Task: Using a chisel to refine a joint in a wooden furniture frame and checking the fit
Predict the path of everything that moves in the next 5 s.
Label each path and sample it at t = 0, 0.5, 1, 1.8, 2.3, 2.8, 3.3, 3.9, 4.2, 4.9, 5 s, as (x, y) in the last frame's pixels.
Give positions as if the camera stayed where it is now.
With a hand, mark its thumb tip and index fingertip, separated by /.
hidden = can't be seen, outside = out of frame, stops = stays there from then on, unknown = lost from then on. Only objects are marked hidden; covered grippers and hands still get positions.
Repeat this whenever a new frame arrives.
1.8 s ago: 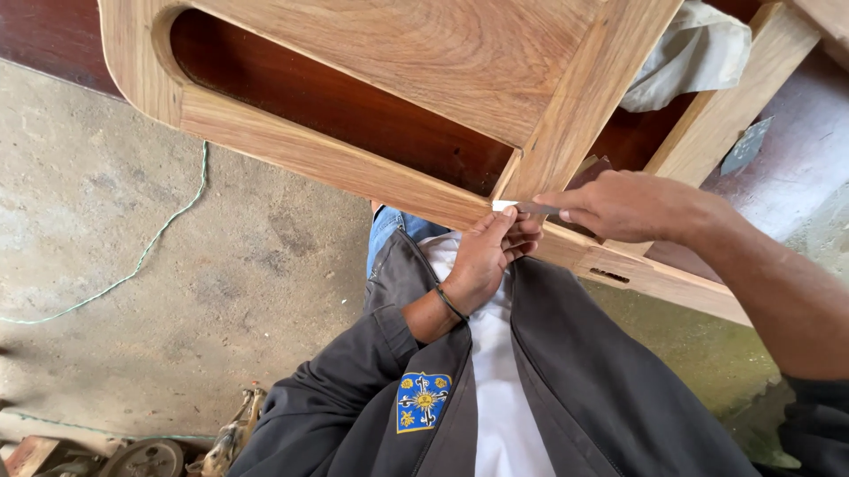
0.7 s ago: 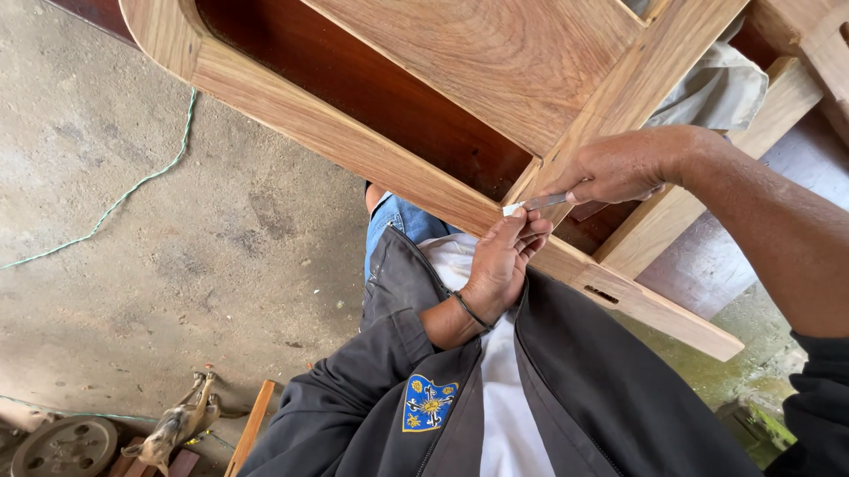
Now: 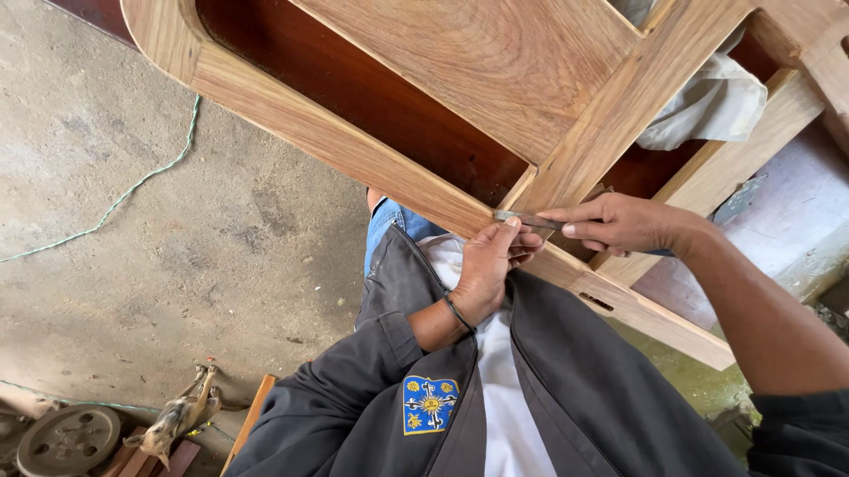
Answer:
chisel with dark blue handle: (568, 227) (557, 199) (563, 206) (629, 218) (566, 288) (477, 289) (472, 279) (474, 279) (483, 272) (490, 280) (487, 279)
left hand: (515, 219)/(528, 229) (513, 214)/(530, 219) (513, 214)/(527, 219) (506, 258)/(510, 242) (512, 221)/(501, 215) (505, 227)/(509, 206) (512, 226)/(510, 200) (510, 223)/(508, 199) (517, 216)/(511, 198) (501, 224)/(506, 194) (507, 230)/(509, 200)
right hand: (568, 231)/(533, 218) (551, 200)/(534, 210) (562, 208)/(541, 206) (627, 220)/(613, 186) (561, 292)/(555, 269) (473, 292)/(499, 265) (477, 281)/(501, 255) (482, 283)/(503, 254) (489, 278)/(511, 249) (472, 291)/(503, 273) (469, 290)/(503, 273)

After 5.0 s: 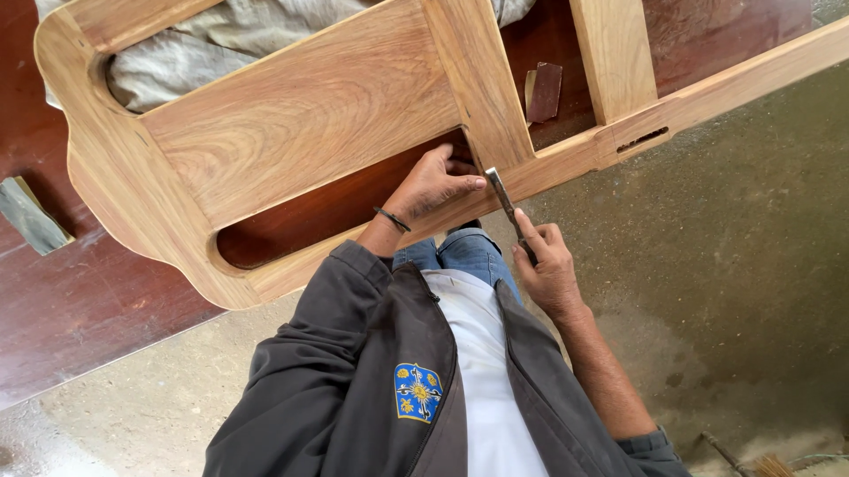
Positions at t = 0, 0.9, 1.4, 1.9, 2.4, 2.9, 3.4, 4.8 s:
chisel with dark blue handle: (517, 227) (509, 212) (508, 210) (505, 197) (535, 195) (537, 157) (517, 117) (499, 118)
left hand: (490, 184)/(475, 164) (496, 175)/(474, 167) (496, 174)/(471, 170) (483, 157)/(461, 172) (477, 190)/(466, 164) (498, 157)/(512, 160) (489, 148)/(511, 138) (482, 158)/(500, 146)
right hand: (517, 246)/(520, 212) (513, 228)/(510, 202) (513, 228)/(509, 202) (510, 214)/(506, 188) (540, 209)/(534, 180) (544, 168)/(521, 151) (529, 112)/(513, 110) (511, 105)/(501, 101)

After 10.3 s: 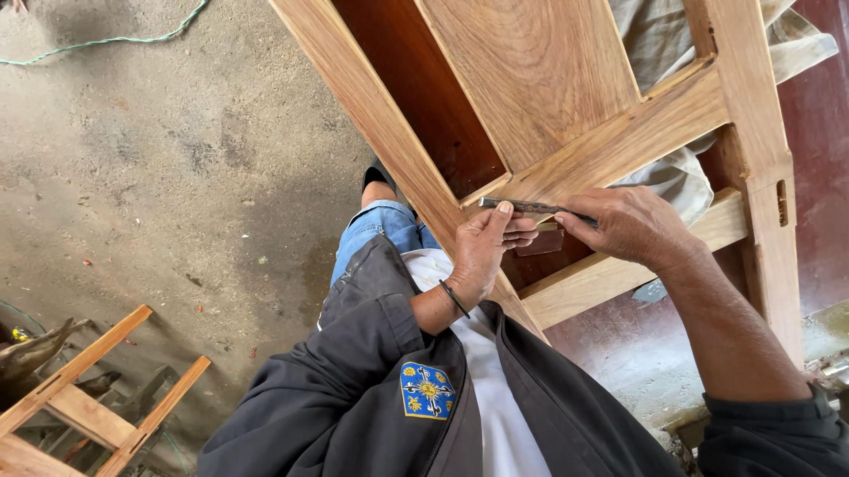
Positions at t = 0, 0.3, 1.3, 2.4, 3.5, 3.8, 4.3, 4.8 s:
chisel with dark blue handle: (552, 209) (553, 211) (543, 215) (536, 222) (576, 213) (546, 238) (458, 144) (419, 136)
left hand: (507, 204)/(523, 215) (504, 206)/(520, 217) (497, 210)/(513, 221) (491, 214)/(504, 228) (452, 166)/(436, 171) (491, 196)/(492, 192) (468, 192)/(458, 191) (445, 194)/(435, 190)
right hand: (565, 215)/(568, 209) (563, 219)/(565, 214) (555, 225)/(553, 215) (547, 230)/(542, 221) (577, 243)/(565, 208) (592, 271)/(539, 218) (452, 80)/(440, 96) (392, 94)/(397, 113)

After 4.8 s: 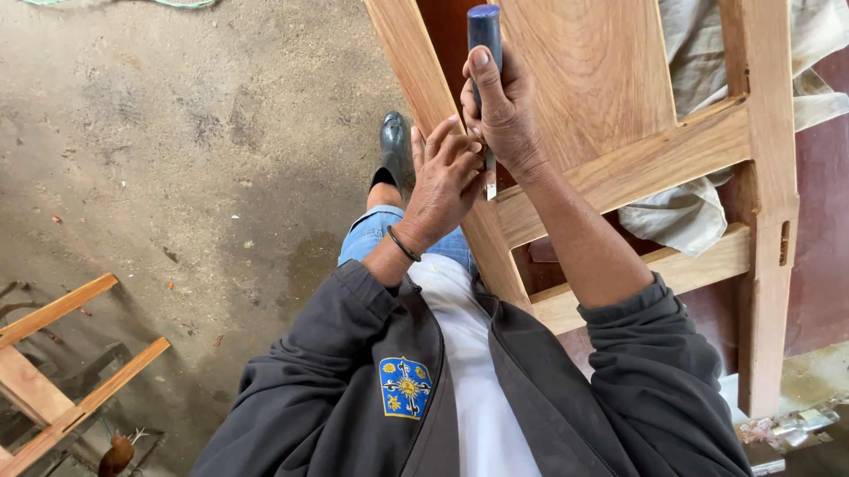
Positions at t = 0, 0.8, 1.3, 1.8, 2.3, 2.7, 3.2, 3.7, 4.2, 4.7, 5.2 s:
chisel with dark blue handle: (484, 106) (472, 117) (469, 115) (455, 117) (450, 121) (449, 122) (516, 86) (749, 153) (741, 258) (626, 296) (546, 299)
left hand: (490, 173)/(482, 167) (486, 173)/(476, 176) (485, 170)/(475, 174) (483, 174)/(472, 175) (483, 175)/(472, 178) (484, 177)/(472, 180) (497, 201)/(488, 174) (526, 226)/(532, 193) (532, 198)/(526, 185) (556, 178)/(530, 175) (526, 205)/(546, 185)
right hand: (482, 50)/(472, 77) (457, 66)/(456, 91) (451, 63)/(452, 88) (426, 72)/(440, 97) (413, 79)/(434, 101) (411, 83)/(432, 103) (512, 49)/(498, 68) (802, 152)/(786, 133) (824, 313)/(802, 281) (645, 362)/(633, 326) (518, 343)/(544, 297)

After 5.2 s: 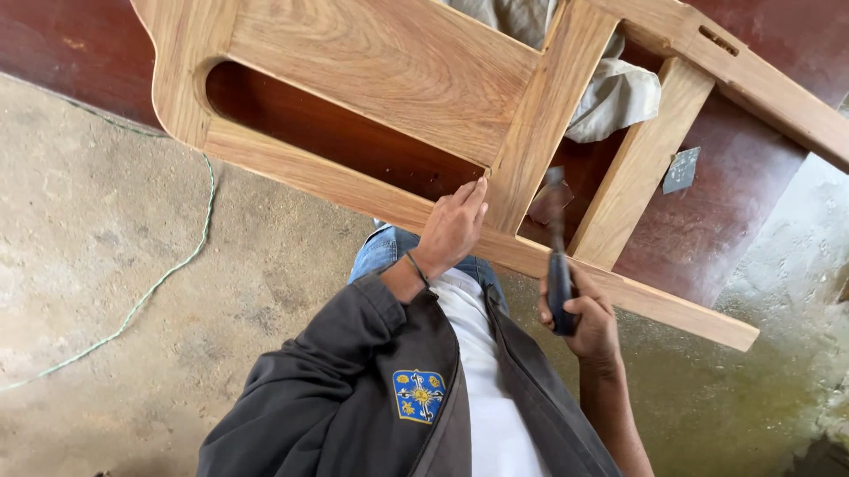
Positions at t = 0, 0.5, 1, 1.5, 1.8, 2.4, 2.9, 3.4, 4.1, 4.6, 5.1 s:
chisel with dark blue handle: (557, 257) (514, 243) (518, 236) (531, 228) (538, 222) (550, 224) (521, 235) (576, 197) (491, 84) stops
left hand: (486, 205)/(488, 179) (502, 201)/(488, 174) (506, 198)/(491, 174) (510, 197)/(488, 173) (514, 194)/(488, 171) (505, 197)/(492, 171) (503, 201)/(492, 174) (483, 178)/(488, 170) (482, 164)/(468, 173) (490, 157)/(485, 170) (490, 159)/(483, 169)
right hand: (565, 306)/(556, 256) (521, 263)/(520, 235) (527, 253)/(523, 226) (543, 243)/(537, 219) (553, 237)/(543, 213) (567, 242)/(555, 218) (533, 256)/(526, 230) (638, 212)/(607, 190) (479, 33)/(487, 50) (467, 44)/(476, 58) (462, 35)/(474, 52)

